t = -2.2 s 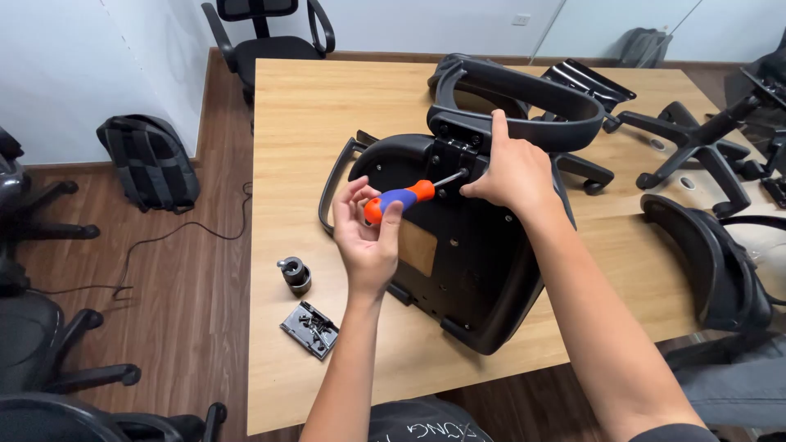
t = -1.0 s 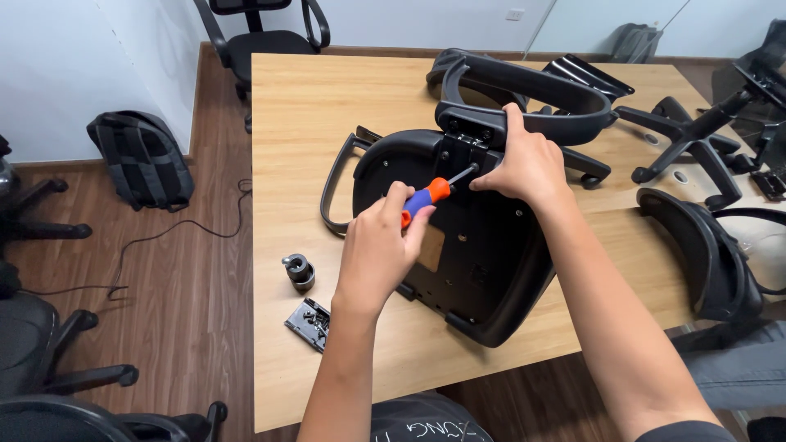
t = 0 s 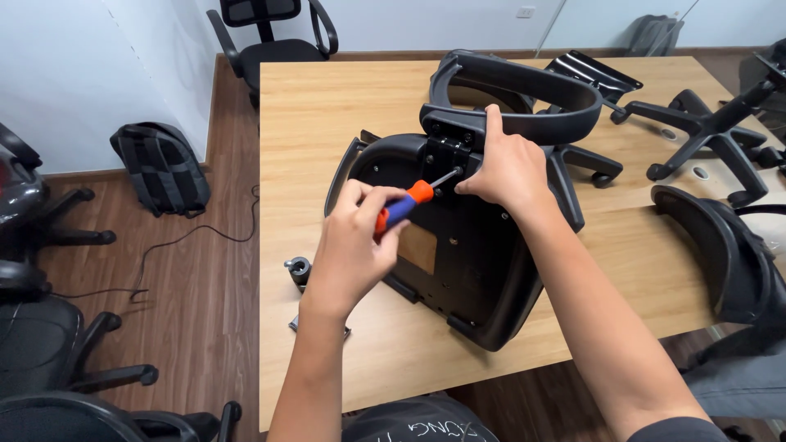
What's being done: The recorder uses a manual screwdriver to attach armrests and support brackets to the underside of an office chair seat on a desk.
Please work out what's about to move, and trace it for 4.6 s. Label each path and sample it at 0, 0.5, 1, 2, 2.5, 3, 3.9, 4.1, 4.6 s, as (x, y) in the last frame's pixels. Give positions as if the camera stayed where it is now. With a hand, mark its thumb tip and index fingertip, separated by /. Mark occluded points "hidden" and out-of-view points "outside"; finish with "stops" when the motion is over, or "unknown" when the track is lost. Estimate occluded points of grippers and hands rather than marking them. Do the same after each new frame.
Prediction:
orange and blue screwdriver: (409, 201) (415, 193) (410, 195) (378, 186) (351, 197) (423, 187) (422, 194) (423, 192) (405, 264)
left hand: (406, 223)/(400, 196) (409, 219)/(422, 194) (401, 193)/(381, 196) (354, 179)/(353, 180) (315, 188)/(328, 189) (460, 194)/(421, 165) (462, 193)/(421, 178) (464, 192)/(423, 175) (420, 268)/(407, 259)
right hand: (462, 193)/(499, 105) (464, 191)/(503, 103) (465, 193)/(491, 103) (472, 186)/(504, 96) (473, 186)/(503, 98) (468, 188)/(494, 104) (471, 136)/(496, 112) stops

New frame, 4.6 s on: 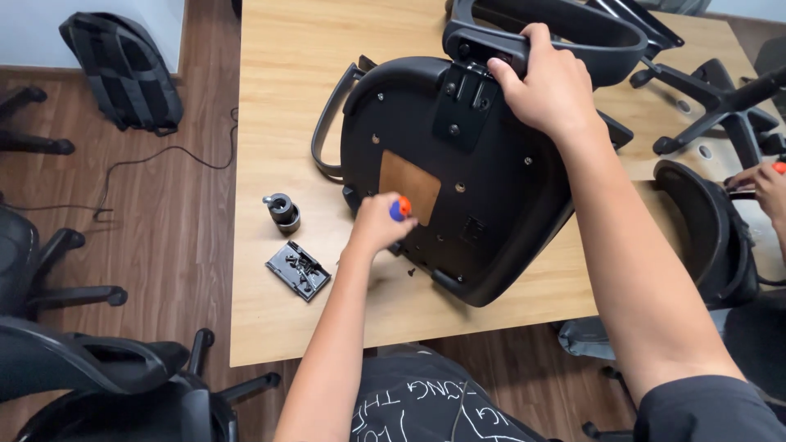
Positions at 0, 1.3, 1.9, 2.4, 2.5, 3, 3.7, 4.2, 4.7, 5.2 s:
orange and blue screwdriver: (400, 210) (401, 260) (410, 138) (434, 126) (436, 128) (439, 144) (434, 134) (429, 134) (435, 134) (426, 134)
black chair seat with armrest: (453, 182) (441, 186) (434, 194) stops
small black screw: (411, 271) hidden (436, 130) (446, 124) (448, 123) (457, 118) (454, 115) (451, 115) (456, 112) (459, 116)
left hand: (416, 215)/(403, 205) (406, 269)/(398, 260) (440, 130)/(425, 121) (462, 129)/(442, 118) (464, 130)/(445, 118) (458, 127)/(447, 112) (453, 124)/(442, 108) (453, 120)/(439, 108) (453, 123)/(445, 109) (454, 123)/(439, 111)
right hand: (494, 65)/(529, 34) (469, 72)/(500, 37) (452, 76)/(487, 41) (455, 81)/(490, 46) (456, 81)/(492, 46) (455, 81)/(492, 46) (455, 81)/(492, 48) (453, 81)/(490, 48) stops

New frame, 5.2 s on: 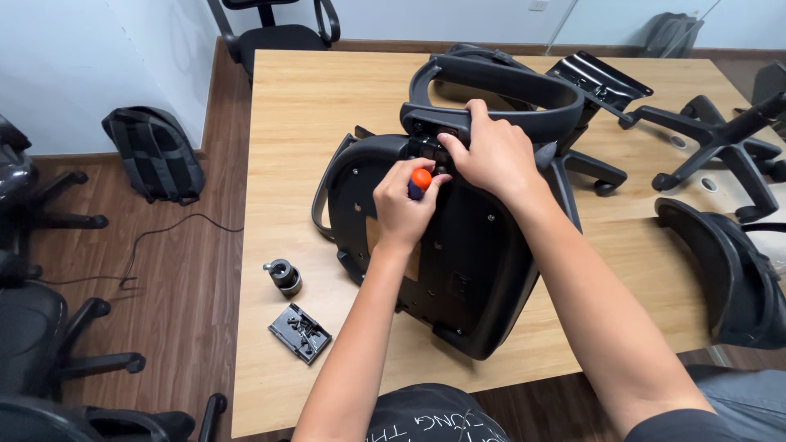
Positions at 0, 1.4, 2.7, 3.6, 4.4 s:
orange and blue screwdriver: (419, 184) (371, 181) (403, 196) (404, 187) (413, 180)
small black screw: (441, 169) (442, 169) (452, 162) (451, 158) (444, 160)
left hand: (444, 173)/(429, 164) (333, 181)/(332, 169) (411, 178)/(397, 215) (383, 200)/(382, 195) (415, 187)/(396, 195)

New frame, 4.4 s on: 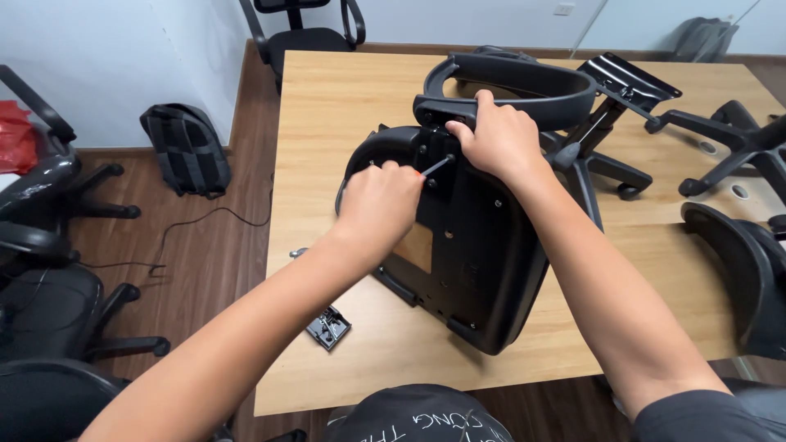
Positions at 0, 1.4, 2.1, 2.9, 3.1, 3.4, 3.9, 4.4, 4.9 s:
orange and blue screwdriver: (420, 177) (398, 193) (402, 193) (420, 185) (408, 185) (397, 197) (414, 180) (403, 197) (426, 178)
left hand: (422, 184)/(403, 191) (415, 195)/(395, 221) (420, 195)/(385, 222) (404, 196)/(399, 191) (414, 186)/(387, 206) (416, 174)/(410, 206) (420, 200)/(405, 190) (417, 186)/(409, 207) (423, 175)/(400, 195)
right hand: (451, 126)/(485, 109) (454, 172)/(466, 107) (444, 132)/(480, 108) (452, 127)/(485, 106) stops

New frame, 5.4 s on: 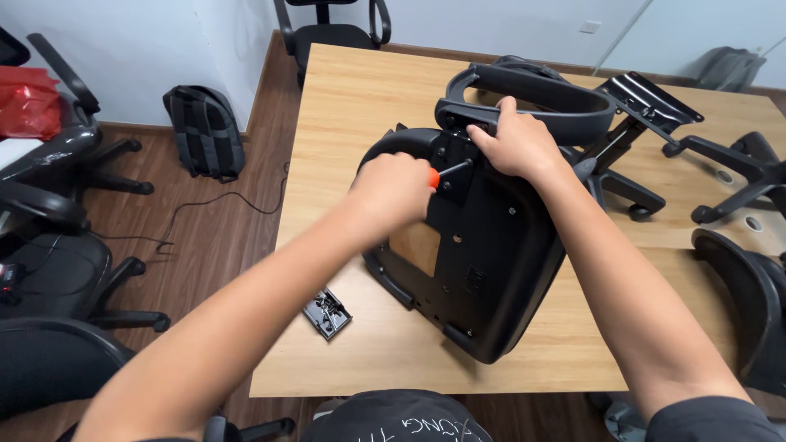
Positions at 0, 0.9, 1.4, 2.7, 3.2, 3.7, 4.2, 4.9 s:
orange and blue screwdriver: (431, 178) (429, 181) (410, 185) (414, 210) (438, 185) (412, 213) (437, 188) (406, 198)
left hand: (433, 191)/(416, 186) (429, 196)/(413, 200) (431, 169)/(432, 183) (427, 183)/(427, 210) (418, 203)/(415, 198) (428, 200)/(426, 214) (419, 215)/(416, 196) (425, 186)/(413, 214)

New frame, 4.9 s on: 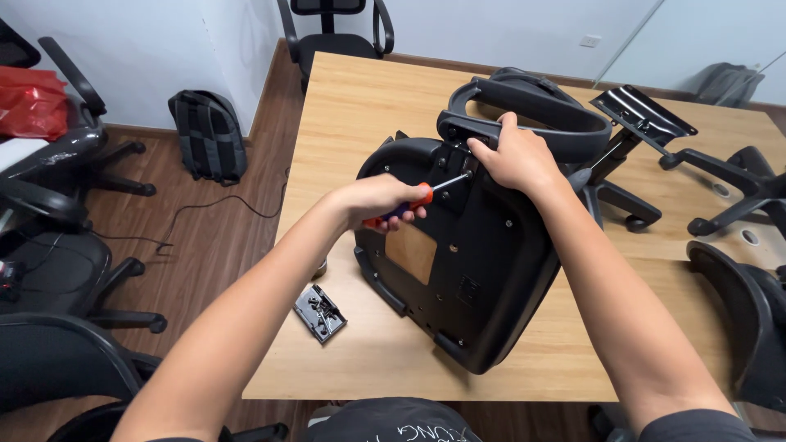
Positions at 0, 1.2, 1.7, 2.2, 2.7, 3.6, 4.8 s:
orange and blue screwdriver: (411, 201) (445, 187) (414, 195) (431, 200) (473, 209) (478, 178) (480, 151)
black chair seat with armrest: (453, 248) (448, 248) (447, 252) (441, 254) (475, 263) (469, 238) (441, 219)
small black screw: (469, 173) (468, 172) (465, 177) (466, 179) (504, 191) (501, 171) hidden
left hand: (430, 190)/(417, 217) (425, 211)/(425, 210) (421, 185)/(425, 203) (422, 218)/(416, 199) (473, 218)/(459, 208) (479, 179)/(466, 174) (495, 162)/(485, 141)
right hand: (471, 143)/(508, 123) (471, 143)/(506, 128) (468, 147)/(504, 131) (469, 153)/(502, 133) (499, 167)/(515, 150) (485, 164)/(487, 160) (494, 180)/(494, 165)

